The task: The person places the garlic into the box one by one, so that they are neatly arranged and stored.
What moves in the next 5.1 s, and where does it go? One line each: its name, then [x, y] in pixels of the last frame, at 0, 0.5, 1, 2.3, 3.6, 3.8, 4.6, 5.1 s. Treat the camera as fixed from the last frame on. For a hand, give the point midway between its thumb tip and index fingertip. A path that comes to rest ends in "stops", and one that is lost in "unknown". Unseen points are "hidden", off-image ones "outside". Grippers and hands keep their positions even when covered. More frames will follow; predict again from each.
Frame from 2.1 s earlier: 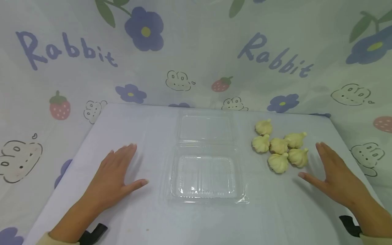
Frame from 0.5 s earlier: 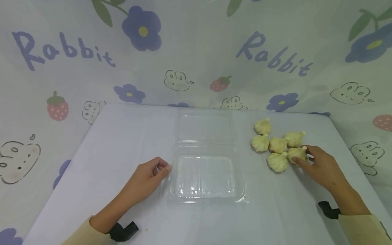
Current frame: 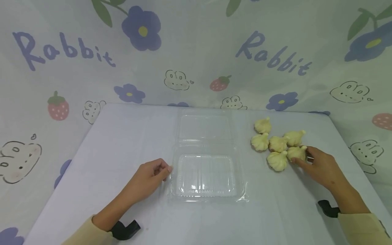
white garlic bulb: [296, 154] [297, 155] [298, 154] [261, 146] [202, 154] [196, 154] [187, 159] [186, 161]
right hand: [296, 156] [297, 157] [298, 156] [261, 150] [199, 158] [193, 156] [184, 160] [182, 162]

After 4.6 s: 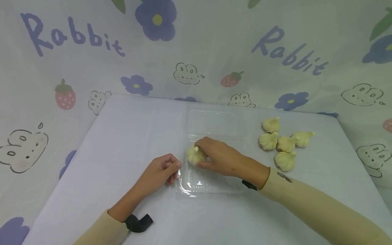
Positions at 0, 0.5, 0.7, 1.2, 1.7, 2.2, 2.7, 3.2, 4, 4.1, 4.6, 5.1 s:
right hand: [193, 157] [191, 159] [191, 159] [193, 158] [198, 156] [215, 154] [250, 150] [281, 149] [288, 156] [289, 157] [287, 160] [287, 161]

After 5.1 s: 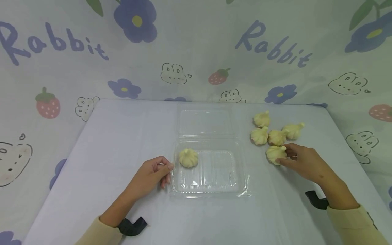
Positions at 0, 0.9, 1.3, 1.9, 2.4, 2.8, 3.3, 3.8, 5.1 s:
white garlic bulb: [276, 154] [276, 155] [277, 155] [276, 152] [262, 154] [245, 158] [221, 161] [200, 169] [187, 180]
right hand: [277, 155] [278, 156] [279, 156] [279, 152] [264, 155] [245, 158] [222, 162] [199, 171] [185, 181]

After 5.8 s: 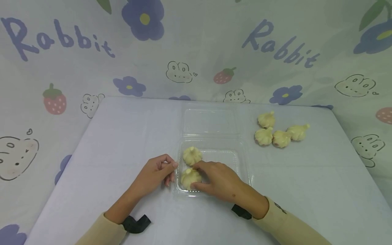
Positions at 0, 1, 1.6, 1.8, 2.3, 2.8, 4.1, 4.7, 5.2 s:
right hand: [188, 180] [195, 177] [227, 164] [241, 156] [276, 134] [287, 131] [279, 135] stops

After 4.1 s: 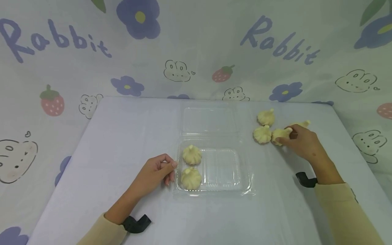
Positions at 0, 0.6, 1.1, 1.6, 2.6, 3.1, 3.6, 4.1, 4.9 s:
white garlic bulb: [281, 136] [281, 136] [282, 136] [281, 136] [284, 135] [284, 132] [262, 136] [233, 150] [216, 156]
right hand: [279, 133] [280, 134] [279, 135] [280, 136] [282, 136] [283, 133] [261, 138] [231, 153] [213, 158]

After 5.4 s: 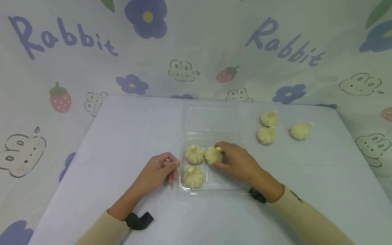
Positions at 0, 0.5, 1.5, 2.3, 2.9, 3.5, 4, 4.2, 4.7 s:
right hand: [210, 157] [211, 157] [212, 156] [224, 153] [253, 138] [266, 132] [264, 134] stops

